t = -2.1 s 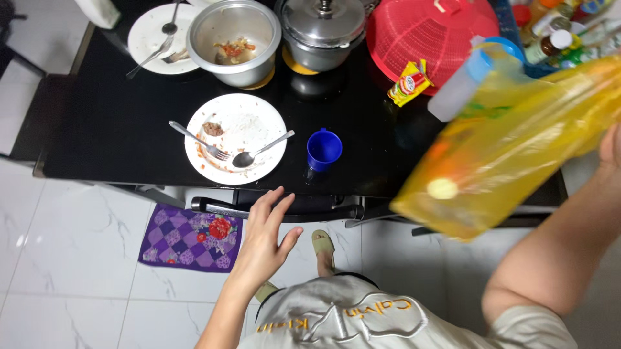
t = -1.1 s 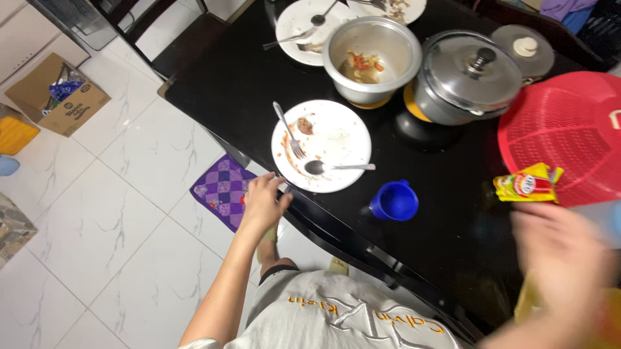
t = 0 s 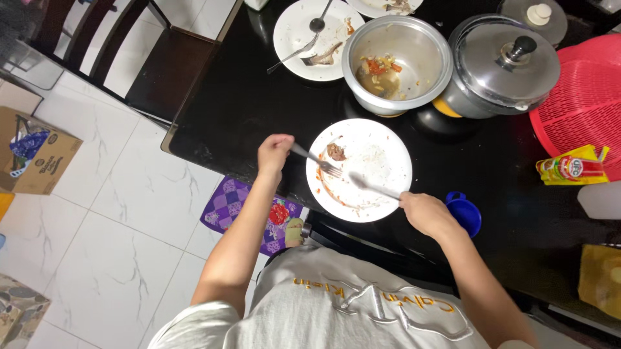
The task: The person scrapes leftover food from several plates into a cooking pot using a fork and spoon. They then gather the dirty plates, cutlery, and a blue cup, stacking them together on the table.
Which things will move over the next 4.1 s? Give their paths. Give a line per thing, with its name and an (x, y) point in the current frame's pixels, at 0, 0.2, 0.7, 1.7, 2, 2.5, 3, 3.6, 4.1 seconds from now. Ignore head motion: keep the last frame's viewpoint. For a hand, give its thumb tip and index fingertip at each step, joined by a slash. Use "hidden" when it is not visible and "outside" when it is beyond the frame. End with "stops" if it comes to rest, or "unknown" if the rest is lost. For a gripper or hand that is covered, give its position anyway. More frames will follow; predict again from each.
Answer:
metal fork: (312, 158) (298, 173) (324, 183) (294, 178) (305, 182) (316, 178) (318, 180) (313, 180) (295, 175)
metal spoon: (376, 188) (378, 159) (359, 158) (340, 180) (351, 167) (357, 178) (356, 167) (368, 171) (349, 188)
left hand: (291, 139)/(291, 139) (274, 167)/(274, 166) (302, 191)/(301, 192) (277, 200)/(282, 202) (286, 200)/(288, 202) (298, 188)/(299, 192) (298, 201)/(301, 191) (288, 201)/(289, 191) (280, 201)/(285, 197)
right hand: (404, 203)/(406, 204) (392, 187)/(391, 192) (380, 180)/(378, 176) (369, 192)/(366, 194) (377, 188)/(372, 187) (381, 194)/(377, 194) (385, 188)/(379, 186) (389, 193)/(384, 192) (381, 202)/(376, 202)

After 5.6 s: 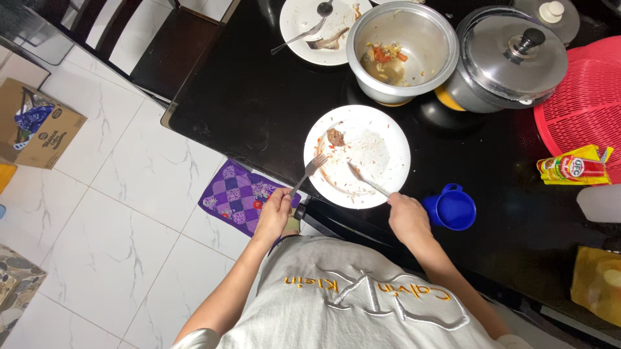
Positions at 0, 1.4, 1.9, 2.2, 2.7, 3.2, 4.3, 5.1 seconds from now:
white plate with sauce smears: (357, 156) (360, 159) (343, 162) (329, 108) (350, 45) (349, 30) (348, 29) (345, 36)
metal fork: (305, 175) (321, 180) (304, 185) (292, 149) (331, 94) (341, 84) (343, 81) (337, 85)
metal spoon: (369, 181) (369, 199) (363, 200) (359, 142) (385, 108) (408, 77) (397, 79) (403, 78)
left hand: (288, 195)/(292, 193) (326, 179)/(325, 175) (308, 186)/(314, 176) (298, 153)/(297, 137) (337, 95)/(329, 78) (348, 86)/(335, 64) (350, 80)/(334, 58) (343, 86)/(330, 64)
right hand: (394, 205)/(389, 202) (402, 217)/(396, 216) (403, 214)/(398, 214) (408, 158)/(398, 157) (424, 101)/(417, 101) (419, 98)/(414, 96) (422, 110)/(411, 86) (423, 103)/(416, 87)

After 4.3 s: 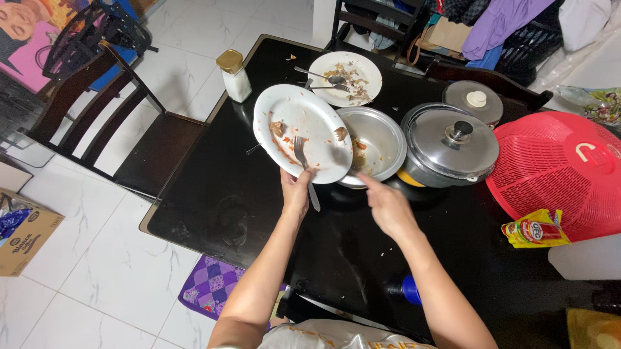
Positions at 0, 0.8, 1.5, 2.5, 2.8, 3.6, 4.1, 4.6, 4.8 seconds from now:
white plate with sauce smears: (303, 134) (299, 140) (299, 135) (301, 147) (301, 154) (297, 153) (305, 162) (329, 180) (331, 182)
metal fork: (306, 171) (299, 175) (302, 173) (299, 182) (298, 188) (295, 188) (292, 194) (304, 206) (307, 207)
metal spoon: (349, 169) (356, 166) (342, 168) (349, 173) (373, 165) (371, 170) (374, 155) (322, 172) (336, 159)
left hand: (311, 170)/(297, 152) (304, 176)/(293, 158) (306, 175)/(293, 157) (303, 183)/(293, 164) (303, 188)/(294, 171) (300, 190)/(291, 172) (296, 195)/(291, 177) (309, 208)/(310, 186) (311, 210)/(314, 187)
right hand: (374, 194)/(362, 174) (377, 186)/(369, 173) (376, 183)/(361, 173) (384, 192)/(369, 178) (391, 186)/(379, 171) (388, 189)/(378, 178) (392, 177)/(380, 162) (358, 190)/(340, 178) (364, 179)/(350, 166)

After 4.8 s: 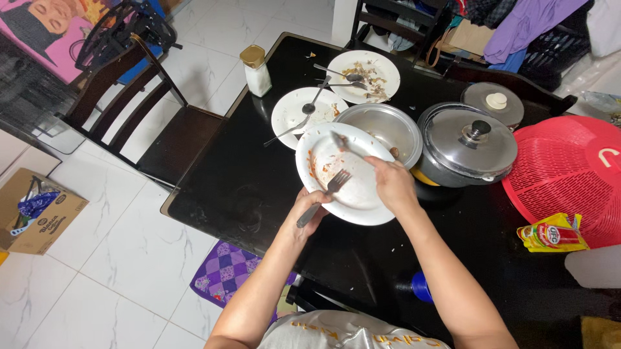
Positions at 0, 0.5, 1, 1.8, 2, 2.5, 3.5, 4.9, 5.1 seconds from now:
white plate with sauce smears: (347, 174) (344, 169) (344, 171) (344, 170) (343, 169) (342, 169) (335, 167) (316, 154) (336, 176)
metal fork: (323, 196) (321, 193) (319, 194) (317, 192) (316, 191) (315, 191) (306, 192) (300, 187) (303, 202)
metal spoon: (353, 151) (347, 160) (384, 155) (357, 170) (379, 161) (398, 154) (392, 161) (387, 154) (339, 148)
left hand: (327, 198)/(330, 177) (324, 195)/(326, 172) (322, 196)/(327, 173) (318, 193)/(323, 170) (317, 193)/(322, 170) (316, 192)/(321, 170) (308, 191)/(315, 169) (303, 188)/(299, 160) (309, 200)/(316, 177)
right hand: (380, 171)/(367, 159) (386, 177)/(369, 166) (402, 176)/(389, 162) (399, 182)/(385, 174) (410, 177)/(396, 167) (413, 175)/(400, 160) (412, 173)/(400, 161) (414, 174)/(401, 162) (383, 166)/(366, 154)

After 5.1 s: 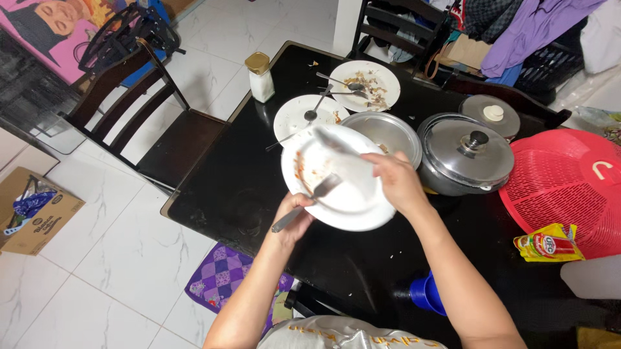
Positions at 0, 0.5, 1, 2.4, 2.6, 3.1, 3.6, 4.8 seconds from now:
white plate with sauce smears: (339, 177) (339, 198) (257, 216) (258, 202) stops
metal fork: (306, 202) (298, 221) (231, 253) (236, 225) stops
metal spoon: (343, 149) (393, 158) (388, 164) (275, 217) stops
blue plastic cup: (427, 294) (427, 294) (427, 294) (427, 294) (427, 294) (427, 294) (427, 294) (204, 145)
left hand: (310, 202)/(317, 180) (300, 221)/(314, 202) (234, 252)/(242, 232) (246, 221)/(237, 244) (244, 231)/(229, 237) (282, 252)/(275, 256) (352, 278)/(362, 268) (206, 160)/(208, 154)
right hand: (383, 169)/(367, 157) (419, 180)/(408, 167) (406, 196)/(401, 179) (394, 244)/(395, 239) (381, 251)/(377, 250) (341, 281)/(338, 272) (334, 286)/(333, 282) (366, 160)/(365, 142)

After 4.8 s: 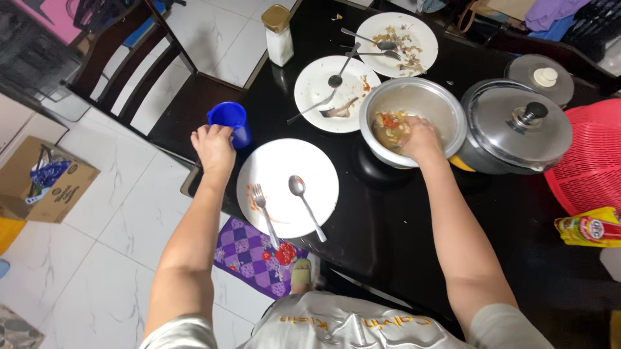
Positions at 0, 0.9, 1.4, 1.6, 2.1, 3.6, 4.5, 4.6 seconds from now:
white plate with fish scraps: (336, 93) (336, 93) (329, 97) (325, 90) (306, 102) (359, 117) (366, 106) (360, 109)
metal fork with ridged handle: (312, 106) (312, 106) (312, 106) (312, 106) (305, 138) (341, 157) (351, 141) (347, 142)
dark metal spoon: (343, 66) (343, 66) (343, 66) (343, 66) (324, 78) (362, 95) (377, 143) (388, 144)
left hand: (230, 139)/(232, 132) (236, 212)/(240, 200) (241, 213)/(245, 201) (246, 200)/(250, 189) (258, 130)/(261, 126) (350, 158)/(348, 148) (359, 143)/(358, 135) (355, 145)/(357, 137)
right hand: (406, 140)/(406, 119) (330, 121)/(329, 121) (328, 130)/(329, 126) (325, 129)/(327, 123) (318, 148)/(317, 144) (402, 88)/(401, 76) (413, 160)/(415, 155) (423, 158)/(424, 153)

